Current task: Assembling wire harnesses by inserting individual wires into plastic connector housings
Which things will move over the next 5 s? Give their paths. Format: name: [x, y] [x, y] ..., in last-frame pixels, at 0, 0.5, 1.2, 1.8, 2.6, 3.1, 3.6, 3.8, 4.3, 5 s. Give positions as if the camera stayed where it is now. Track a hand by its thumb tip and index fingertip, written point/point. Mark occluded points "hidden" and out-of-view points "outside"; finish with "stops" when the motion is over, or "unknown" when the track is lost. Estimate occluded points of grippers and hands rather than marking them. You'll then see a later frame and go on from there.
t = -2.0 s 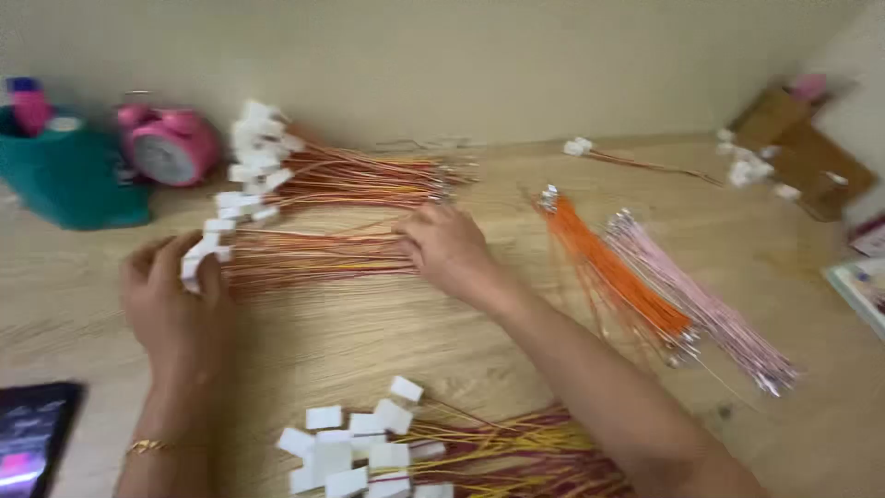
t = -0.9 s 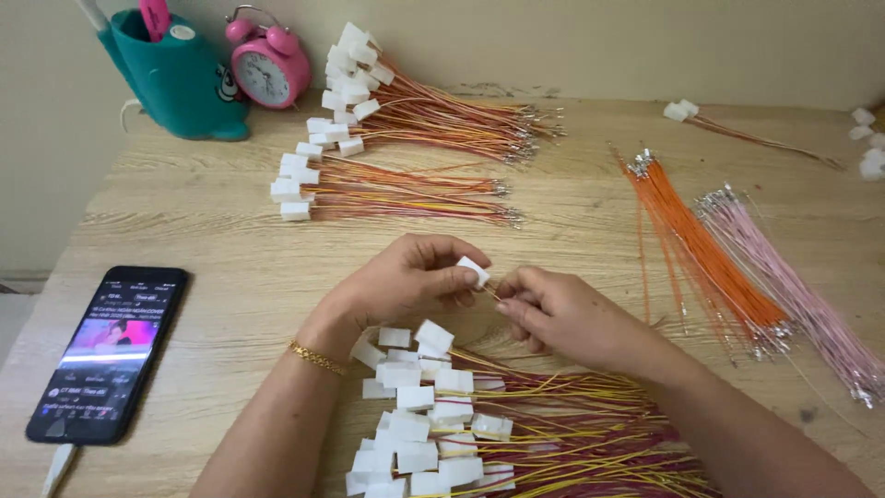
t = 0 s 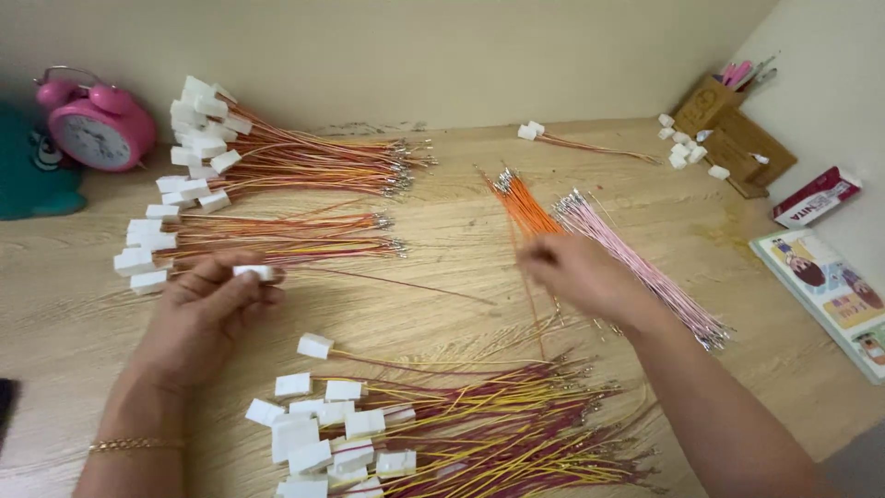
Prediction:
white connector with red and yellow wires: [253, 274] [278, 279] [273, 275] [272, 275] [275, 279] [277, 279] [283, 282] [272, 284] [262, 289] [271, 293]
orange wire with metal terminals: [530, 290] [526, 235] [375, 264] [375, 255] [376, 257] [378, 258] [384, 260] [399, 258] [378, 269] [389, 268]
pink wire with metal terminals: hidden hidden hidden hidden hidden hidden hidden hidden [636, 259] [646, 207]
left hand: [252, 280]/[259, 261] [271, 288]/[277, 265] [250, 278]/[266, 255] [258, 284]/[271, 257] [259, 282]/[277, 257] [262, 286]/[276, 260] [275, 283]/[284, 261] [266, 292]/[291, 268] [258, 295]/[273, 271] [266, 299]/[282, 278]
right hand: [525, 267]/[518, 270] [479, 230]/[488, 240] [317, 291]/[319, 292] [318, 268]/[317, 265] [310, 274]/[313, 272] [305, 277]/[306, 278] [301, 284]/[304, 288] [295, 283]/[296, 284] [612, 199]/[613, 207] [601, 160]/[597, 155]

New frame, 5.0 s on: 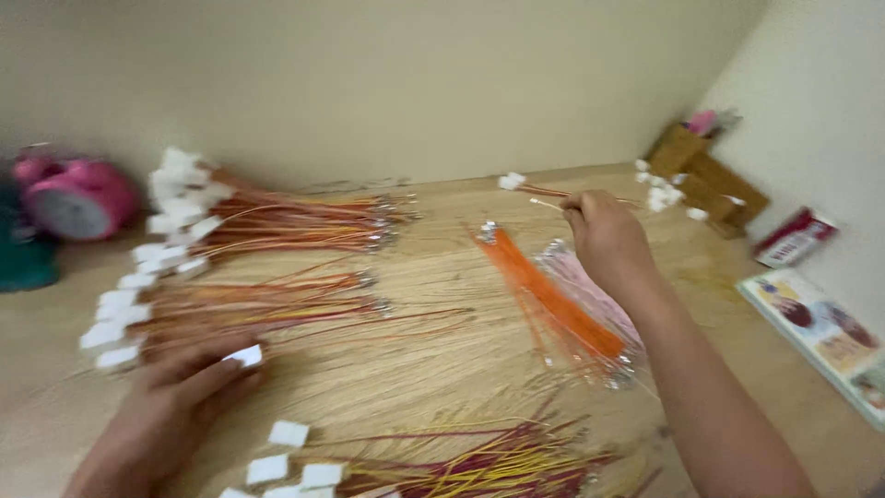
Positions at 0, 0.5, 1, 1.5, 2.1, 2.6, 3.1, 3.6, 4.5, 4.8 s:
white connector with red and yellow wires: [245, 357] [241, 359] [240, 357] [242, 357] [245, 361] [252, 358] [256, 363] [198, 336] hidden hidden
white connector with red and yellow wires: [288, 433] [288, 433] [288, 433] [288, 433] [288, 433] [288, 433] [288, 433] [288, 433] [290, 412] [282, 389]
pink wire with metal terminals: [615, 256] [365, 341] [362, 341] [365, 341] [367, 340] [368, 336] [374, 329] hidden hidden hidden
left hand: [237, 366]/[255, 342] [236, 365]/[246, 338] [229, 363]/[244, 337] [230, 360]/[247, 337] [231, 361]/[251, 338] [238, 361]/[255, 339] [249, 365]/[261, 344] [197, 345]/[201, 320] [290, 433]/[300, 384] [287, 406]/[297, 375]
right hand: [569, 213]/[565, 207] [311, 353]/[306, 353] [289, 355]/[299, 354] [294, 353]/[304, 353] [291, 355]/[300, 356] [280, 362]/[288, 366] [281, 365]/[290, 366] [311, 332]/[316, 327] [324, 431]/[347, 412] [334, 384]/[332, 387]

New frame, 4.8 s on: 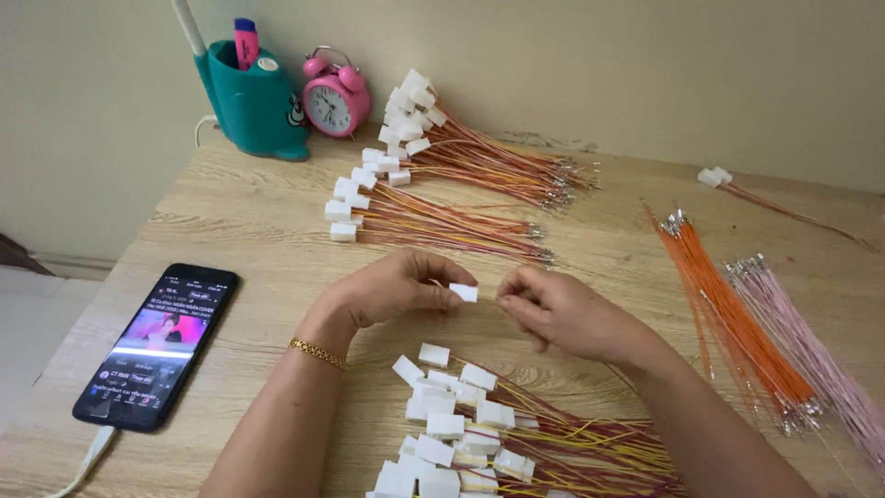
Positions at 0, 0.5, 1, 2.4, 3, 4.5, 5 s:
white connector with red and yellow wires: [463, 292] [435, 260] [426, 255] [429, 261] [433, 255] stops
orange wire with metal terminals: hidden hidden hidden [704, 313] [575, 266] [536, 262] [539, 261]
left hand: [462, 307]/[473, 286] [429, 252]/[443, 255] [425, 242]/[432, 249] [427, 259]/[435, 252] [439, 253]/[442, 242] [424, 250]/[438, 235] [425, 251]/[437, 239]
right hand: [509, 304]/[504, 306] [629, 327]/[623, 331] [638, 309]/[631, 317] [658, 254]/[647, 250] [526, 266]/[512, 260] [467, 262]/[465, 267] [470, 258]/[469, 260]

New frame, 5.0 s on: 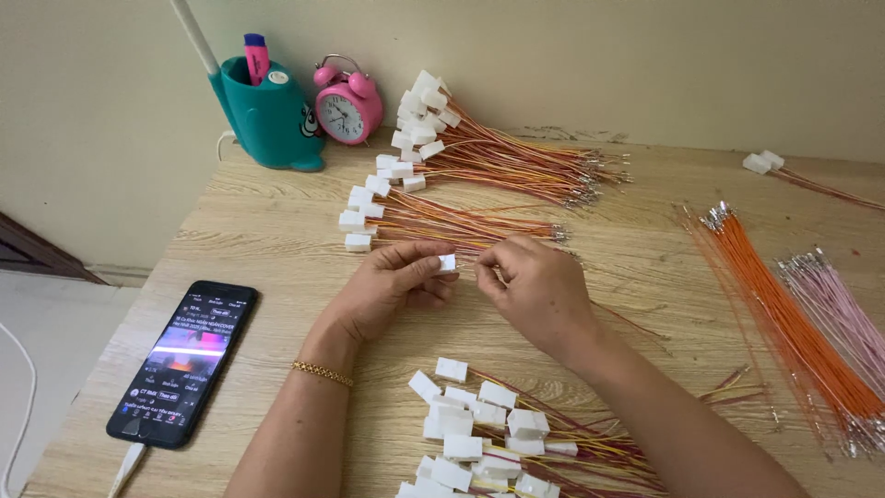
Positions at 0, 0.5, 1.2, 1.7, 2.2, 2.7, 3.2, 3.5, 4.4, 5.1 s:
white connector with red and yellow wires: [445, 263] [446, 264] [449, 269] [429, 266] [425, 269] [428, 268] [430, 268] [430, 269] [444, 272] [444, 265]
orange wire with metal terminals: [556, 270] [558, 271] [557, 273] [529, 294] [525, 297] [528, 293] [531, 294] [531, 294] [546, 299] hidden
pink wire with metal terminals: hidden hidden hidden hidden outside outside outside outside outside [562, 279]
left hand: [437, 262]/[449, 248] [438, 262]/[450, 248] [439, 267]/[449, 253] [421, 268]/[432, 254] [415, 273]/[429, 257] [418, 270]/[433, 256] [420, 269]/[434, 256] [420, 271]/[434, 255] [422, 289]/[443, 272] [433, 263]/[447, 248]
right hand: [482, 269]/[481, 271] [479, 270]/[476, 274] [463, 278]/[465, 281] [728, 197]/[726, 201] [849, 277]/[859, 295] [868, 278]/[861, 298] outside outside outside [489, 273]/[486, 270]

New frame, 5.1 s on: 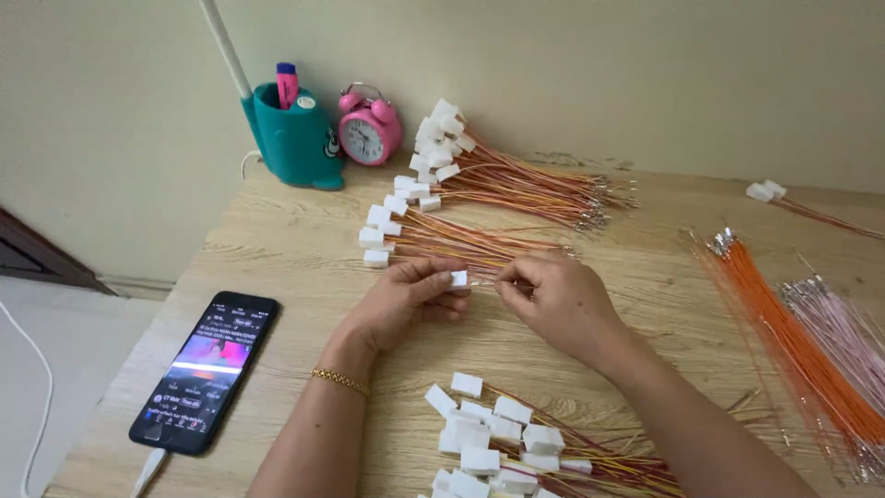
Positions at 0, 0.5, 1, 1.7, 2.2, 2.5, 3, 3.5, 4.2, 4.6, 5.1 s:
white connector with red and yellow wires: [458, 279] [459, 276] [457, 278] [456, 279] [458, 281] [458, 282] [467, 284] [386, 216] hidden hidden hidden
white connector with red and yellow wires: [466, 385] [466, 385] [466, 385] [466, 385] [466, 385] [466, 385] [466, 385] [466, 385] [469, 378] [483, 327] [466, 275]
left hand: [448, 277]/[461, 264] [449, 271]/[462, 262] [449, 268]/[465, 264] [448, 268]/[462, 265] [450, 271]/[465, 267] [452, 273]/[465, 268] [459, 280]/[471, 267] [380, 216]/[377, 205] [481, 402]/[477, 364] [486, 345]/[498, 322] [460, 281]/[470, 267]
right hand: [502, 288]/[499, 285] [495, 293]/[497, 295] [499, 284]/[500, 288] [498, 284]/[499, 288] [493, 287]/[494, 291] [487, 296]/[490, 299] [482, 293]/[488, 272] [539, 258]/[543, 261] [543, 424]/[551, 427] [570, 394]/[566, 401] [553, 412]/[546, 352]

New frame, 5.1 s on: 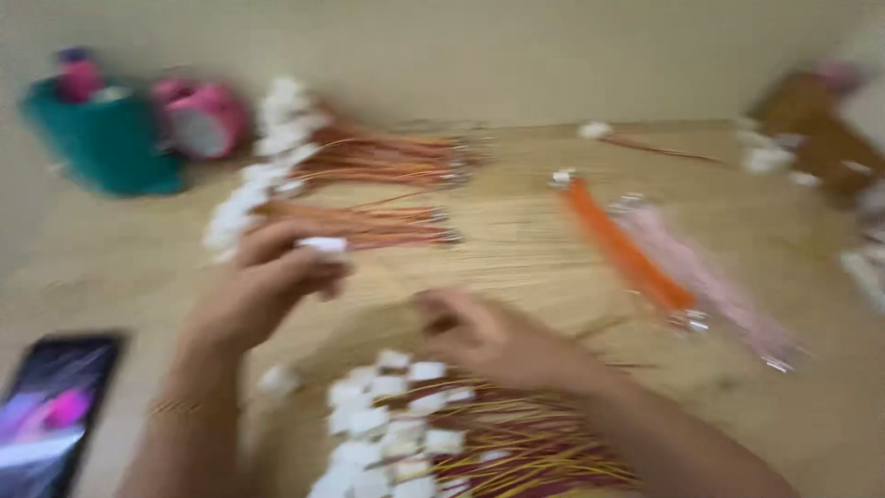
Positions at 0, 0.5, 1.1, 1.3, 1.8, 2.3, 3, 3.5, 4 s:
white connector with red and yellow wires: [322, 248] [312, 258] [330, 271] [330, 273] [332, 273] [326, 258] [327, 256] [334, 260] [339, 261]
orange wire with metal terminals: hidden hidden [600, 251] [601, 252] [598, 243] [473, 241] [438, 259] stops
left hand: [324, 257]/[332, 240] [300, 250]/[306, 249] [321, 270]/[331, 276] [322, 269]/[331, 274] [328, 269]/[339, 269] [324, 258]/[334, 247] [321, 255]/[332, 241] [325, 260]/[342, 246] [331, 261]/[345, 246]
right hand: [429, 355]/[418, 304] [564, 262]/[545, 278] [566, 200]/[569, 205] [567, 201]/[585, 207] [557, 191]/[580, 200] [411, 238]/[401, 233] [371, 264]/[365, 263] [374, 259]/[369, 261] [371, 262]/[374, 267]

